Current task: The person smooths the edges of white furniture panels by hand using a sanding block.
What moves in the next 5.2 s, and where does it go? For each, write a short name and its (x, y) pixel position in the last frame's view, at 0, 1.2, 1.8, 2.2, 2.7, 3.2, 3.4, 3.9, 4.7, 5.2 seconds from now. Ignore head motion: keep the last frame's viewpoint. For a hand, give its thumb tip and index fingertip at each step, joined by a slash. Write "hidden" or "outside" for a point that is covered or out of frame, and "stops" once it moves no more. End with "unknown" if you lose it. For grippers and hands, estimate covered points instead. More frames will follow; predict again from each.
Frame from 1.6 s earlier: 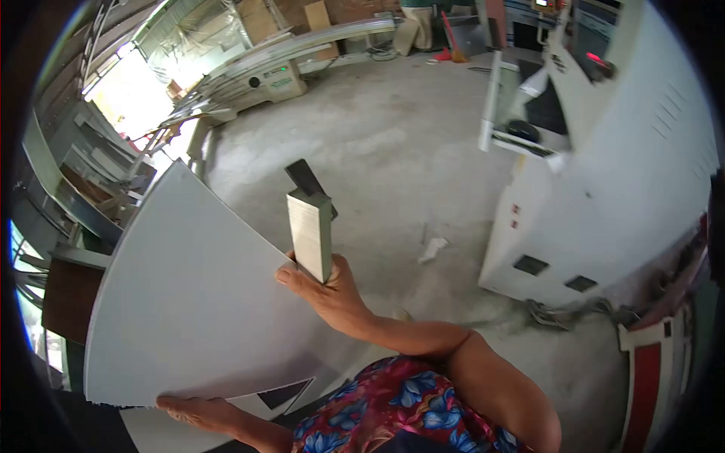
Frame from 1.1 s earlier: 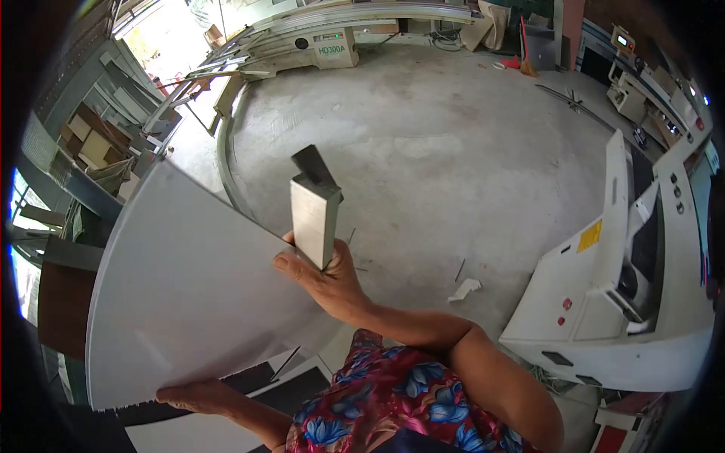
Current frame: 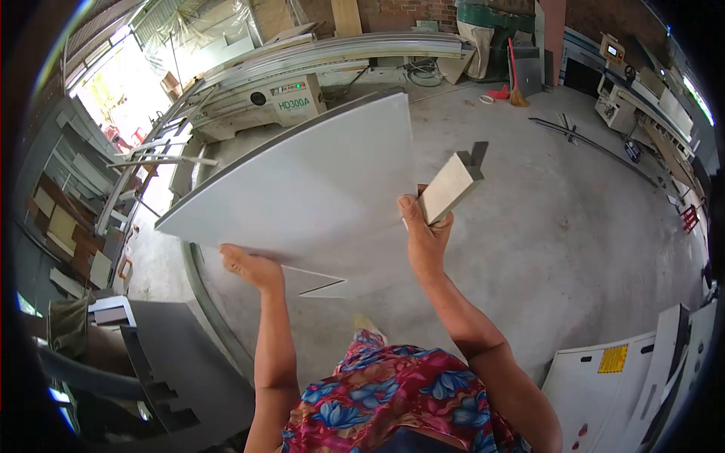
white L-shaped furniture panel: (323, 198) (342, 102) (337, 118) (344, 112) (327, 128) (280, 190) (268, 213) (253, 240) (272, 234) (316, 229)
sanding block with blade: (451, 187) (353, 148) (381, 197) (373, 198) (363, 211) (342, 232) (333, 237) (303, 242) (363, 202) (372, 201)
left hand: (218, 245)/(238, 229) (351, 60)/(344, 55) (317, 75)/(307, 69) (325, 72)/(312, 68) (297, 109)/(284, 103) (233, 194)/(231, 183) (222, 223)/(216, 207) (220, 254)/(212, 234) (216, 277)/(212, 266) (246, 209)/(247, 199)
right hand: (403, 197)/(405, 202) (327, 152)/(338, 143) (379, 196)/(375, 206) (372, 197)/(369, 201) (364, 208)/(361, 212) (342, 230)/(341, 232) (332, 234)/(332, 235) (306, 244)/(303, 242) (348, 212)/(358, 215) (355, 212)/(371, 213)

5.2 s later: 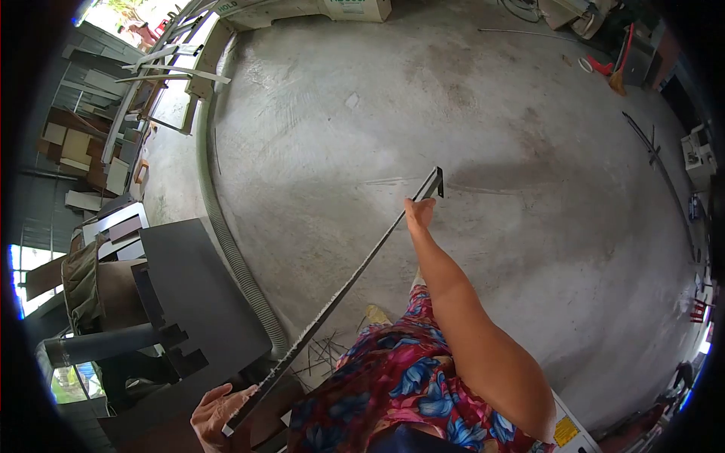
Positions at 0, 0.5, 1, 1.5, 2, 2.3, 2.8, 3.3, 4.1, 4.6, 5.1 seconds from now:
white L-shaped furniture panel: (346, 289) (376, 243) (416, 191) (422, 254) (415, 295) (419, 299) (413, 309) (409, 327) (398, 347) (393, 352) (390, 356)
sanding block with blade: (432, 188) (490, 192) (525, 185) (491, 257) (479, 255) (476, 254) (472, 265) (462, 296) (435, 352) (418, 386) (399, 425)
left hand: (246, 414)/(242, 397) (306, 355)/(286, 294) (332, 214)/(326, 201) (330, 286)/(327, 271) (327, 327)/(345, 318) (334, 330)/(355, 325) (333, 336)/(360, 333) (335, 344)/(364, 345) (338, 357)/(362, 359) (338, 357)/(356, 357) (340, 358)/(347, 361)
right hand: (406, 199)/(426, 203) (466, 184)/(474, 194) (511, 170)/(513, 177) (488, 268)/(493, 260) (478, 258)/(475, 259) (476, 256)/(475, 257) (472, 268)/(471, 266) (464, 301)/(463, 295) (434, 365)/(443, 349) (413, 405)/(424, 386) (398, 446)/(410, 426)

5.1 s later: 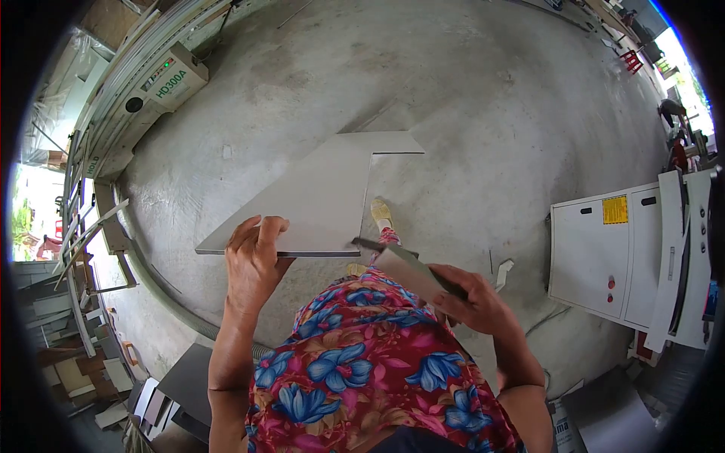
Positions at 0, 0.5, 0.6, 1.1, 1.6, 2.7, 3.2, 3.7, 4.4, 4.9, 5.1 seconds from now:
white L-shaped furniture panel: (317, 200) (309, 181) (309, 170) (315, 150) (310, 143) (312, 139) (314, 141) (313, 144) stops
sanding block with blade: (410, 272) (440, 198) (426, 201) (387, 191) (389, 172) (389, 157) (391, 152) (392, 156) stops
left hand: (288, 248)/(282, 230) (282, 227)/(279, 203) (280, 218)/(275, 191) (267, 202)/(270, 177) (268, 183)/(265, 179) (266, 181)/(264, 185) (268, 181)/(266, 187) (265, 184)/(264, 191) (266, 190)/(266, 193) stops
right hand: (437, 295)/(425, 265) (438, 225)/(442, 193) (429, 219)/(432, 186) (398, 198)/(393, 168) (399, 183)/(395, 160) (396, 168)/(398, 153) (394, 150)/(390, 150) (396, 152)/(390, 155) (399, 152)/(393, 155) (392, 155)/(387, 158) (393, 154)/(388, 158)

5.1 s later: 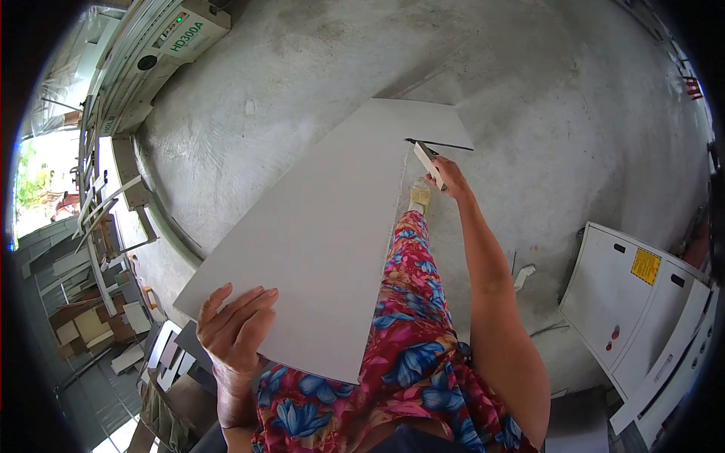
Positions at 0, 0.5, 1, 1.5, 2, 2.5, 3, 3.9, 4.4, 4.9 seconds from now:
white L-shaped furniture panel: (323, 236) (325, 243) (326, 252) (328, 263) (327, 267) (327, 265) (326, 267) (326, 273) stops
sanding block with blade: (428, 163) (429, 172) (430, 185) (429, 200) (432, 215) (433, 224) (434, 237) (433, 268) (432, 289) (431, 309)
left hand: (265, 310)/(265, 321) (273, 315)/(268, 321) (271, 318)/(271, 323) (280, 323)/(276, 326) (282, 326)/(279, 327) (280, 326)/(280, 324) (282, 327)/(283, 320) (287, 330)/(288, 323) stops
right hand: (434, 161)/(427, 162) (437, 169)/(427, 168) (437, 184)/(428, 186) (438, 198)/(427, 194) (441, 215)/(432, 205) (444, 226)/(434, 214) (444, 242)/(435, 227) (446, 279)/(436, 258) (446, 302)/(433, 279) (447, 322)/(433, 298)

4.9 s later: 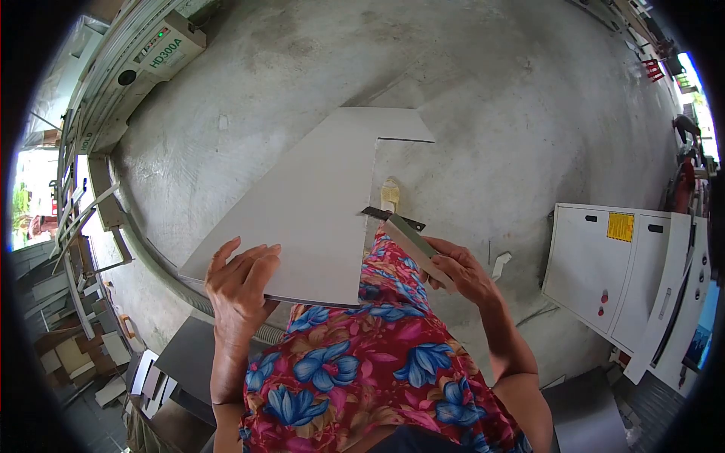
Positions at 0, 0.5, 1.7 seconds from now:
white L-shaped furniture panel: (312, 208) (311, 206) (306, 190)
sanding block with blade: (417, 249) (435, 224) (397, 153)
left hand: (278, 277)/(275, 256) (276, 277)/(277, 253) (273, 265)/(267, 268)
right hand: (435, 259)/(417, 240) (455, 237)/(435, 221) (397, 149)/(396, 149)

